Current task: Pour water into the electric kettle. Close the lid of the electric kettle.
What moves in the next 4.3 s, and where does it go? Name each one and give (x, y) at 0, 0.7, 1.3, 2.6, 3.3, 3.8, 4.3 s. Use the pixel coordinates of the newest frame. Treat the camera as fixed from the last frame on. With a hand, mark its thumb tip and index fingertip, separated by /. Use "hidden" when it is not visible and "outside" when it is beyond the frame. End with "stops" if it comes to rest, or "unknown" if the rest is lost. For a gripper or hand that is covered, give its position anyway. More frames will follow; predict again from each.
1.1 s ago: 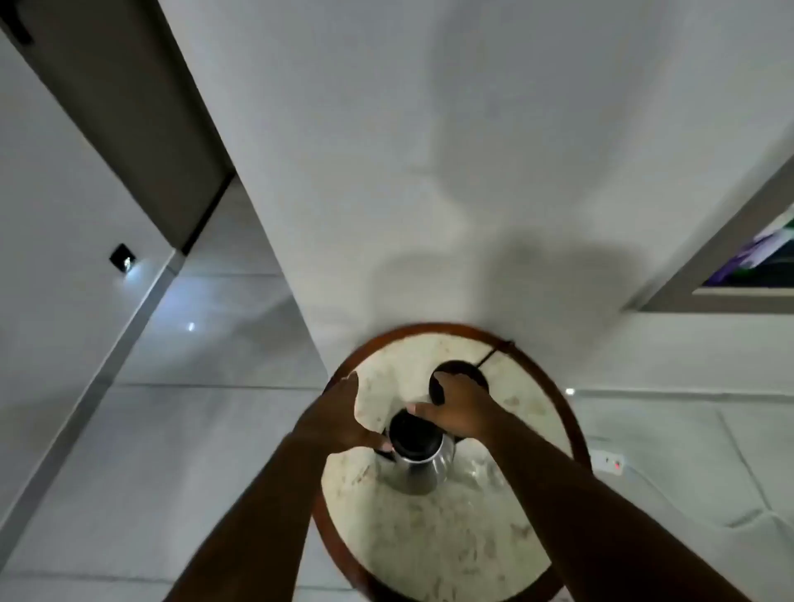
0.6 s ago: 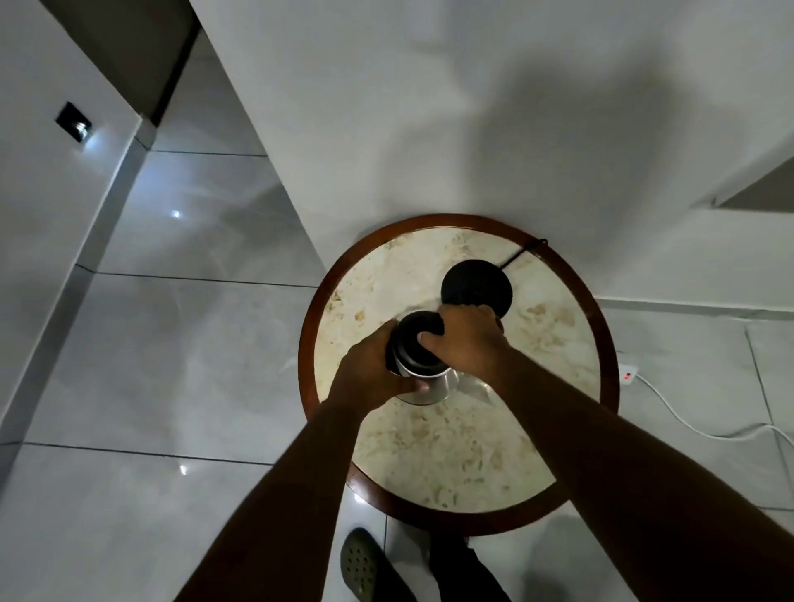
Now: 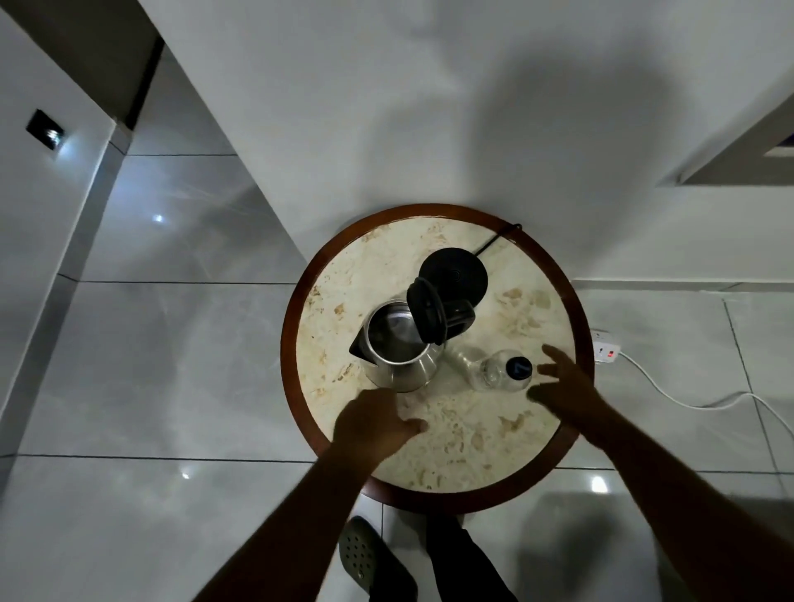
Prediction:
clear plastic water bottle: (499, 370) (485, 392) (444, 440) (442, 412) (503, 401) (505, 411) (499, 401)
dark bottle cap: (519, 369) (416, 360) (317, 352) hidden hidden hidden (517, 406)
left hand: (432, 422)/(397, 401) (489, 351)/(460, 353) (326, 340)/(327, 374) (394, 362)/(385, 369) (511, 387)/(511, 370) (515, 394)/(514, 380) (438, 426)/(409, 380)
right hand: (524, 398)/(543, 350) (451, 407)/(470, 375) (402, 417)/(419, 371) (403, 421)/(422, 372) (471, 413)/(500, 365) (474, 416)/(499, 375) (521, 447)/(540, 384)

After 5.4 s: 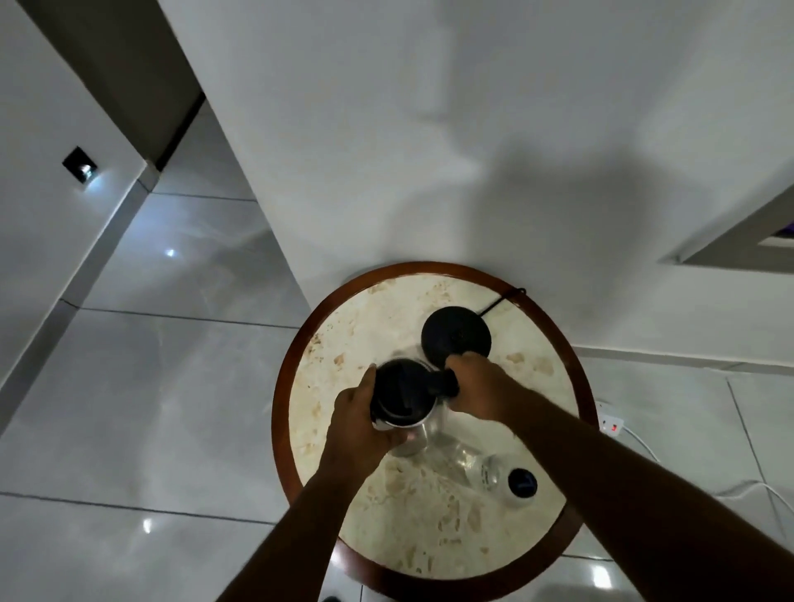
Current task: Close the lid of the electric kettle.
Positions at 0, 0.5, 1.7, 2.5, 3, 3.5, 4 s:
steel electric kettle with black lid: (407, 403) (465, 332) (491, 315) (481, 341) stops
left hand: (417, 432)/(396, 372) (470, 357)/(457, 293) (492, 320)/(478, 279) (484, 319)/(456, 265) (484, 315)/(460, 260) (487, 301)/(463, 249) (486, 296)/(464, 245)
right hand: (448, 407)/(452, 379) (497, 326)/(510, 318) (510, 313)/(530, 295) (502, 324)/(540, 282) (497, 327)/(540, 282) (501, 320)/(540, 268) (497, 313)/(540, 266)

